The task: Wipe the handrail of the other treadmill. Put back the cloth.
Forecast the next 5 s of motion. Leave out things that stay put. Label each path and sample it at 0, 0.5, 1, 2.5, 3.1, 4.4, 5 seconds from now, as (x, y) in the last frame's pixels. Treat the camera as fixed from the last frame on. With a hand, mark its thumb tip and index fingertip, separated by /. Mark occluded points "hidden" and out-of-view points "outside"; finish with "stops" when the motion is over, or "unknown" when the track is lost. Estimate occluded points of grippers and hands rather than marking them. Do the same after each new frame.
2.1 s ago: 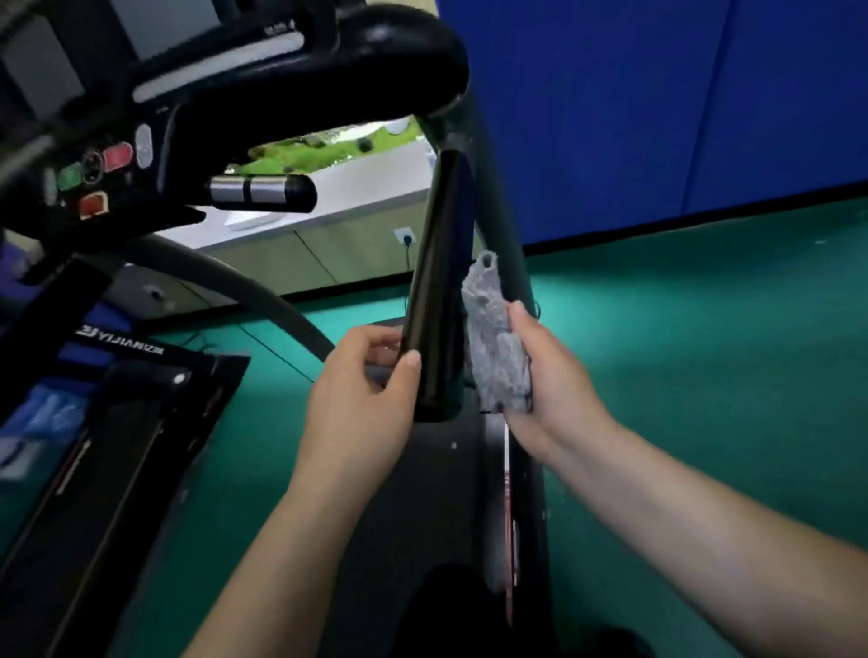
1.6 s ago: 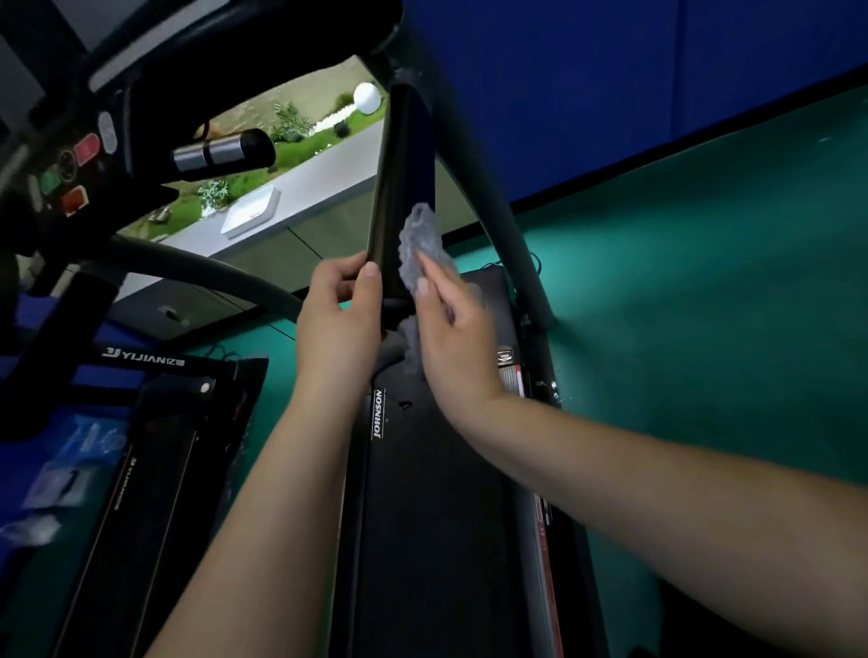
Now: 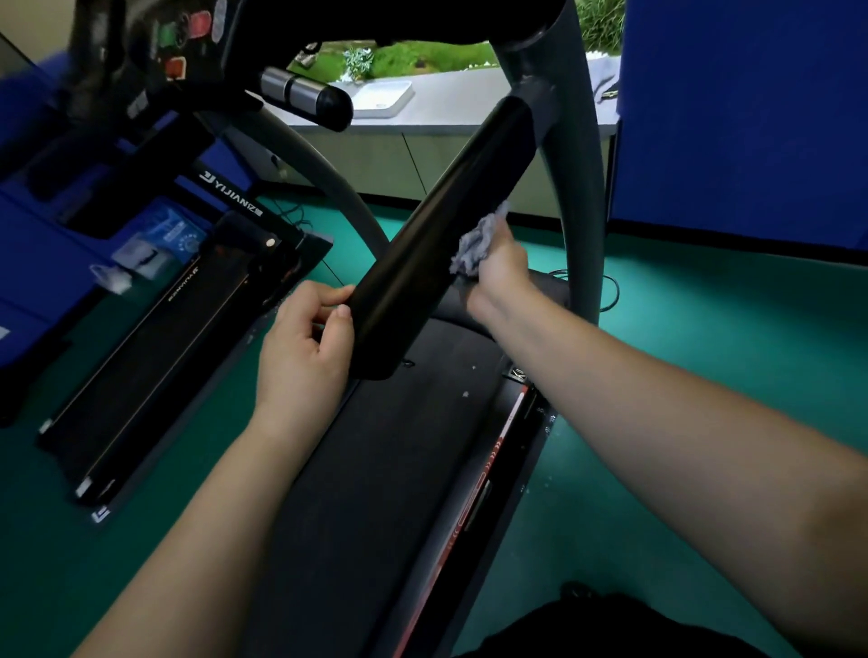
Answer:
gray cleaning cloth: hidden (394, 389) (398, 432) (330, 315) (337, 415) outside outside
left hand: (341, 310)/(358, 301) (337, 311)/(353, 300) (308, 304)/(345, 299) (311, 309)/(330, 294) (331, 386)/(347, 404) outside outside

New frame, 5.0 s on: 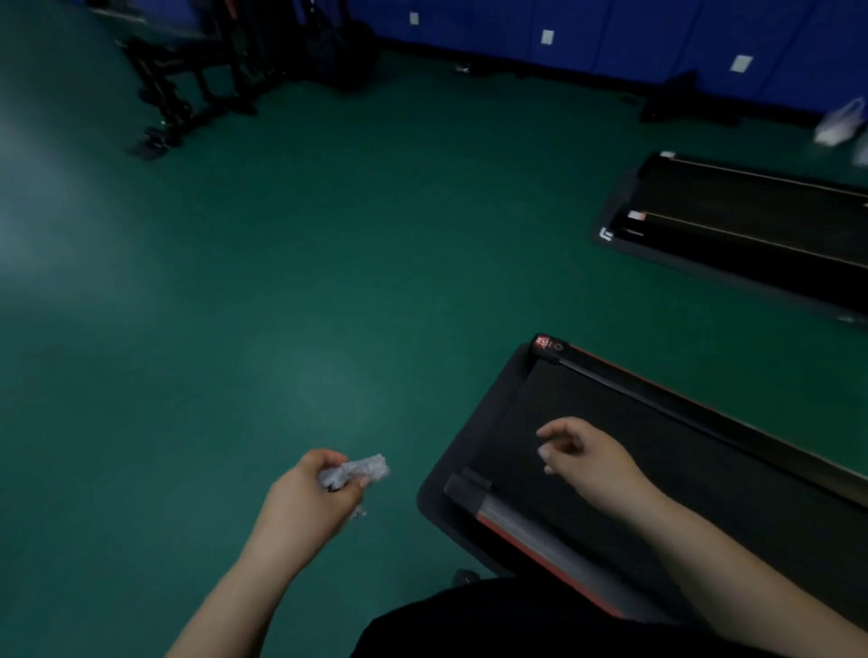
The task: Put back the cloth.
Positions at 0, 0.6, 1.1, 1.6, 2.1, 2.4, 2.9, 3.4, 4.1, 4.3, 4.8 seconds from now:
gray cleaning cloth: (353, 475) (287, 274) (358, 185) (473, 114) (582, 84) (648, 83) (796, 94) outside outside outside outside
left hand: (360, 477)/(348, 463) (290, 275)/(285, 271) (360, 183)/(360, 180) (476, 113)/(475, 111) (583, 84)/(584, 83) (647, 84)/(652, 83) (796, 94)/(800, 94) outside outside outside outside
right hand: (540, 447)/(537, 437) (417, 275)/(415, 267) (464, 216)/(465, 210) (561, 140)/(562, 131) (639, 120)/(644, 113) (685, 125)/(691, 119) (838, 144)/(847, 137) outside outside outside outside

